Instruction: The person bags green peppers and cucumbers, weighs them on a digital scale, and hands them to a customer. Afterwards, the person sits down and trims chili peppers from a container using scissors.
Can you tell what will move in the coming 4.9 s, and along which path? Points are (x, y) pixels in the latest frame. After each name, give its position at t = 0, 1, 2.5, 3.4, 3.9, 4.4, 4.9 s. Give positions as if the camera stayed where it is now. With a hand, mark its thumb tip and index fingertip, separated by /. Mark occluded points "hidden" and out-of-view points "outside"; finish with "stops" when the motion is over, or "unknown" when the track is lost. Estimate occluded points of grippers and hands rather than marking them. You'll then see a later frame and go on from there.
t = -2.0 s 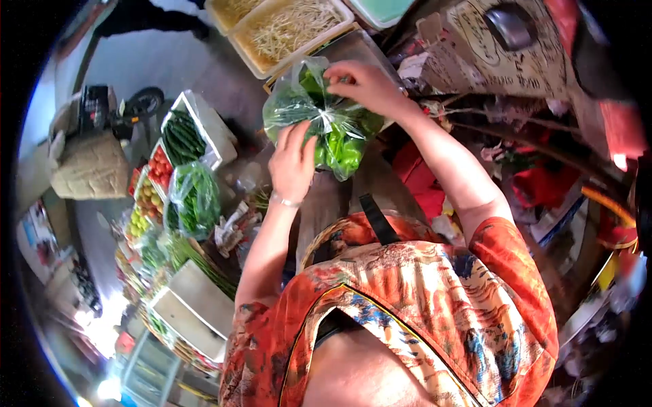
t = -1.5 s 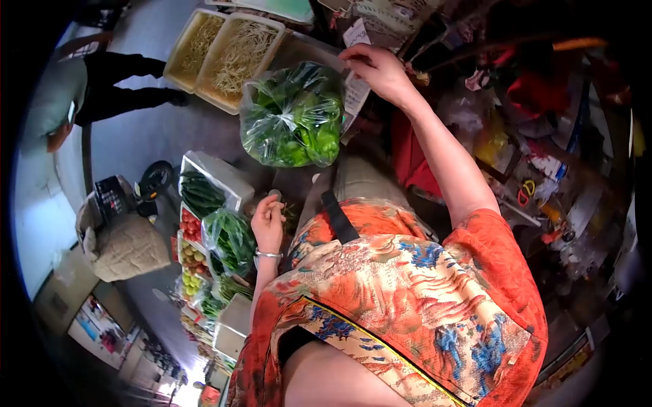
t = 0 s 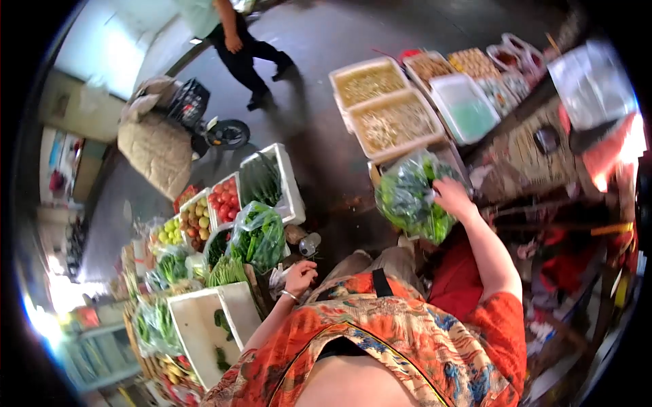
small knotted clear bag of green peppers: (418, 196) (413, 178) (266, 51) (185, 89) (185, 101) stops
left hand: (313, 270)/(315, 266) (312, 192)/(314, 191) (239, 95)/(240, 97) (170, 88)/(175, 86) (178, 95)/(178, 100) (239, 94)/(239, 99) (256, 91)/(258, 96)
right hand: (437, 197)/(436, 186) (431, 193)/(440, 191) (250, 36)/(252, 34) (159, 73)/(163, 72) (171, 91)/(169, 93) (228, 60)/(229, 63) (242, 56)/(244, 57)

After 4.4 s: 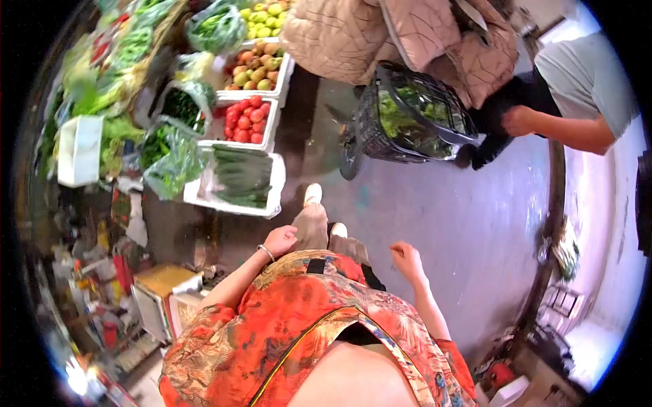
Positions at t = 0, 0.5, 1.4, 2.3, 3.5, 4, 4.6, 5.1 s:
open clear bag of small dark green chilies: (184, 108) (184, 108) (184, 108) (184, 108) (181, 106) (175, 106) (194, 108) (199, 109)
left hand: (294, 238)/(294, 230) (267, 266)/(267, 262) (209, 300)/(209, 294) (115, 148)/(111, 136) (116, 143)/(115, 132) stops
right hand: (396, 251)/(393, 247) (404, 265)/(402, 265) (309, 262)/(309, 259) (215, 154)/(215, 154) (186, 112)/(187, 113) (180, 106)/(181, 105) (206, 110)/(208, 110) (209, 111)/(214, 111)

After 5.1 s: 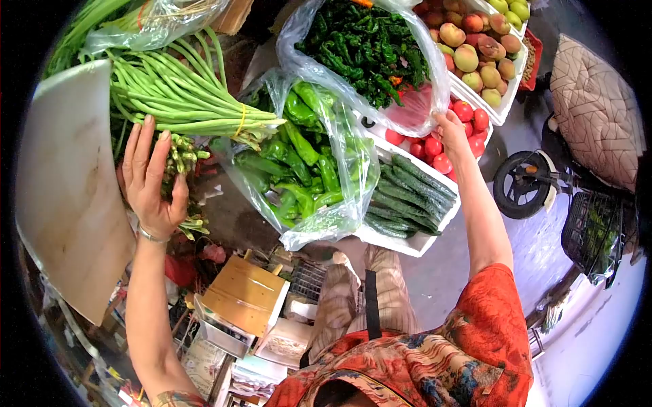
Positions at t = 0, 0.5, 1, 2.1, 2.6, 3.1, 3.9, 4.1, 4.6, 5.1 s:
left hand: (174, 167)/(166, 128) (176, 166)/(167, 127) (175, 167)/(166, 128) (176, 172)/(166, 129) (176, 172)/(167, 131) (170, 181)/(161, 141) (276, 328)/(277, 322) (279, 332)/(283, 329) (292, 336)/(293, 330) (259, 334)/(259, 327)
right hand: (434, 113)/(431, 109) (428, 110)/(435, 106) (382, 86)/(384, 61) (362, 56)/(353, 40) (402, 136)/(404, 113) (397, 308)/(396, 303) (421, 315)/(421, 304) (435, 310)/(434, 297) (423, 309)/(421, 301) (307, 331)/(305, 321)

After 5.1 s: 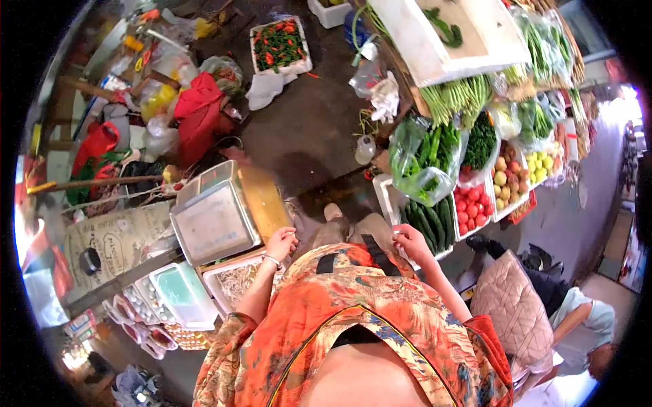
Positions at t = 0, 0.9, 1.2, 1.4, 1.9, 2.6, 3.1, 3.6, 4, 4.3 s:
left hand: (293, 234)/(295, 230) (295, 215)/(297, 212) (326, 226)/(327, 223) (349, 233)/(349, 230) (420, 254)/(419, 252) (432, 234)/(422, 228) (435, 234)/(429, 226) (434, 235)/(432, 227) stops
right hand: (396, 236)/(393, 230) (414, 255)/(412, 252) (419, 276)/(417, 273) (417, 269)/(415, 266) (445, 257)/(448, 252) (446, 233)/(457, 228) (438, 235)/(451, 228) (437, 236)/(448, 227) (431, 238)/(438, 231) (432, 239)/(432, 235)

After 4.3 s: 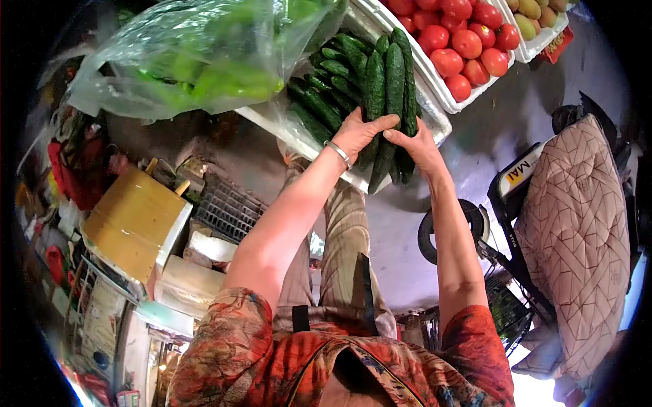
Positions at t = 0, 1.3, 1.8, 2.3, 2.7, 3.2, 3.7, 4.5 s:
bunch of dark green cucumbers: (390, 100) (121, 292) (107, 302) (110, 293) stops
left hand: (394, 116)/(390, 105) (108, 338)/(117, 301) (104, 321)/(107, 309) (108, 314)/(123, 311) (110, 310)/(124, 310) (104, 298)/(123, 307) (106, 303)/(126, 312) (107, 301)/(121, 316)
right hand: (387, 132)/(393, 116) (125, 339)/(109, 300) (102, 322)/(96, 304) (105, 304)/(91, 289) (91, 294)/(85, 288) (83, 289)/(88, 295) (89, 293)/(90, 283) (81, 284)/(90, 285)

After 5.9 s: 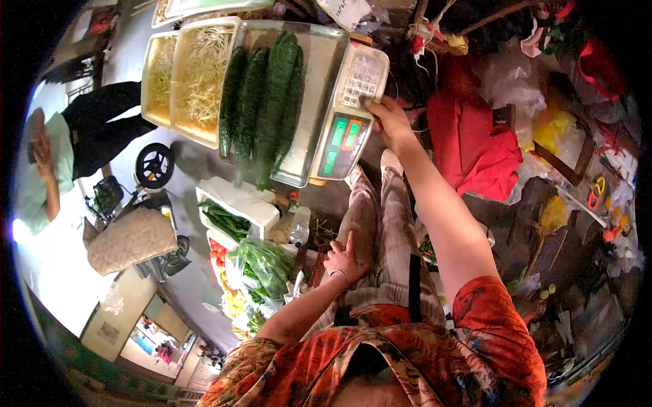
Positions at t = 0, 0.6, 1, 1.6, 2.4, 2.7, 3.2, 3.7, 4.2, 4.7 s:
right hand: (368, 102)/(370, 99) (363, 96)/(363, 95) (370, 89)/(362, 90) (366, 100)/(362, 95) (366, 91)/(359, 93) (367, 90)/(359, 91) (364, 92)/(360, 89) (369, 87)/(359, 89) (377, 158)/(380, 146) (384, 248)/(389, 231)

